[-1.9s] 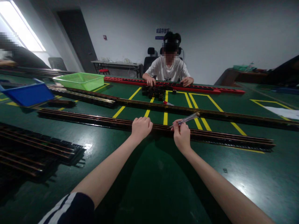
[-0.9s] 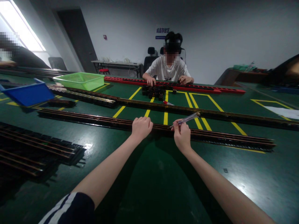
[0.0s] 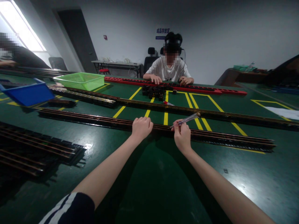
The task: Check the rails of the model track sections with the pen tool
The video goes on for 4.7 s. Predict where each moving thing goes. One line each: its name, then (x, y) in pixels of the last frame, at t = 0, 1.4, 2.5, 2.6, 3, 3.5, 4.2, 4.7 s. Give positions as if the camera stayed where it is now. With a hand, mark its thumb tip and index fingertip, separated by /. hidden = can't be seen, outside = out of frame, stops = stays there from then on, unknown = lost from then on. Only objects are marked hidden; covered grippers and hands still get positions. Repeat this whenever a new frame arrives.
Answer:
clear pen tool: (185, 119) (185, 120) (189, 122) (190, 121) (192, 122) (198, 124) stops
long black model track section with copper rails: hidden (150, 129) (148, 128) (147, 128) (148, 128) (146, 127) (144, 128) (142, 127)
right hand: (175, 122)/(173, 126) (175, 122)/(173, 126) (178, 122)/(175, 126) (179, 122)/(176, 126) (181, 124)/(179, 127) (185, 125)/(184, 127) stops

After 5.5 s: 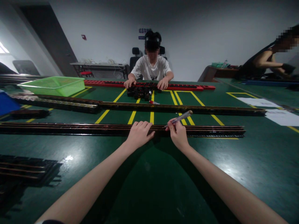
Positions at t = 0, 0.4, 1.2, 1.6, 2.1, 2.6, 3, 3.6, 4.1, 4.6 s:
long black model track section with copper rails: (127, 130) (127, 130) (126, 130) (123, 131) (120, 130) stops
left hand: (155, 131)/(152, 125) (157, 132)/(151, 125) (158, 131)/(151, 126) (155, 131)/(154, 125) (153, 130)/(156, 125) (152, 131)/(157, 125) (152, 132)/(157, 125) (160, 133)/(153, 126) (161, 132)/(153, 126) (158, 132)/(153, 127)

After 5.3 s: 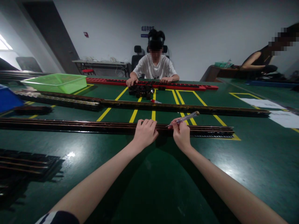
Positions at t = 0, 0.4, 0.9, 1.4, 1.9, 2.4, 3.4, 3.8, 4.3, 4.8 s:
long black model track section with copper rails: (114, 128) (111, 128) (111, 128) (108, 128) (108, 128) (107, 128) (105, 128) stops

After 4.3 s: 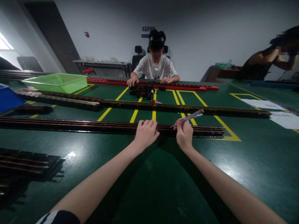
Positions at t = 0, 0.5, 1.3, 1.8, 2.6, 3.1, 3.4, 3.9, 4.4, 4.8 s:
long black model track section with copper rails: (103, 128) (103, 127) (103, 128) (101, 130) (97, 129) (95, 129) stops
left hand: (157, 129)/(157, 125) (156, 129)/(153, 123) (156, 129)/(152, 125) (156, 129)/(152, 125) (152, 131)/(159, 123) (150, 130)/(159, 124) (151, 130)/(159, 124) (158, 131)/(159, 124) stops

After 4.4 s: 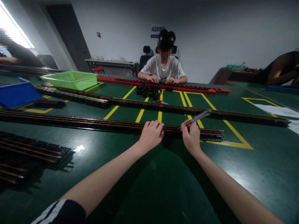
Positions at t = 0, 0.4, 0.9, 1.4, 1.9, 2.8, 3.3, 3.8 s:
long black model track section with copper rails: (102, 125) (102, 125) (102, 125) (98, 125) (95, 125) (95, 125) (92, 124) (87, 124)

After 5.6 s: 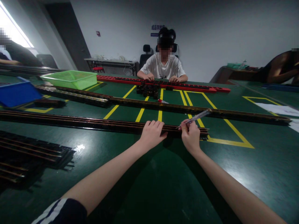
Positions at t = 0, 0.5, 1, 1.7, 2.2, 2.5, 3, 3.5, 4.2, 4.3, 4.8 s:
long black model track section with copper rails: (86, 123) (86, 123) (86, 123) (84, 123) (82, 123) (82, 124) (78, 123) (76, 122) (74, 122) stops
left hand: (167, 132)/(164, 125) (168, 132)/(163, 126) (167, 132)/(163, 125) (168, 132)/(163, 125) (168, 131)/(164, 125) (167, 131)/(164, 125) (164, 130)/(165, 124) (163, 129)/(165, 124) (162, 130)/(165, 124) stops

